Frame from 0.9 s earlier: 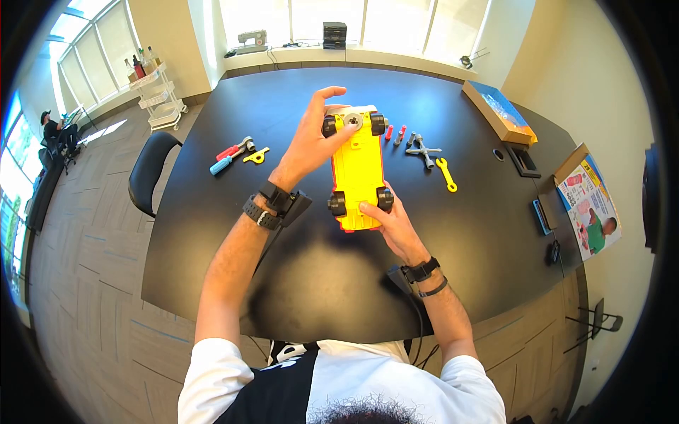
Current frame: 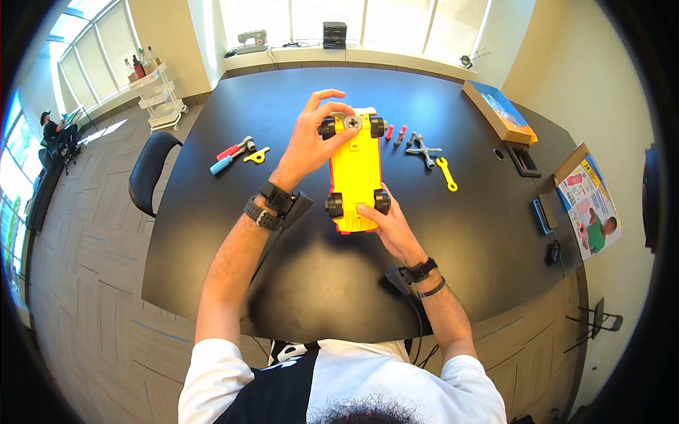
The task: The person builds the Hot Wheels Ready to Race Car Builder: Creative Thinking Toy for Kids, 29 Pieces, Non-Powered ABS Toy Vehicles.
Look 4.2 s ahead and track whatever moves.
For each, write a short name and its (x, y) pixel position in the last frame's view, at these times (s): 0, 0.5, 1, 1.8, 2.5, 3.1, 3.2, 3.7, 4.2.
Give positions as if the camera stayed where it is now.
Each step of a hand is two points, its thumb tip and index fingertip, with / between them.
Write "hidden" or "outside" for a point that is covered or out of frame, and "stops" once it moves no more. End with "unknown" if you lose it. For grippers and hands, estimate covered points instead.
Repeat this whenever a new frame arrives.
red toy car with yellow underside: (355, 172) (367, 157) (352, 173) (354, 166) (340, 164) stops
left hand: (353, 129)/(351, 112) (304, 117)/(310, 121) (338, 174)/(345, 164) (318, 152)/(340, 153) (320, 158)/(337, 156) (330, 157)/(331, 156) (331, 159)/(332, 156) (326, 169)/(326, 158) (325, 168)/(325, 158)
right hand: (359, 204)/(361, 178) (368, 200)/(379, 165) (389, 171)/(391, 155) (377, 178)/(364, 168) (361, 190)/(362, 175) (351, 168)/(348, 163) stops

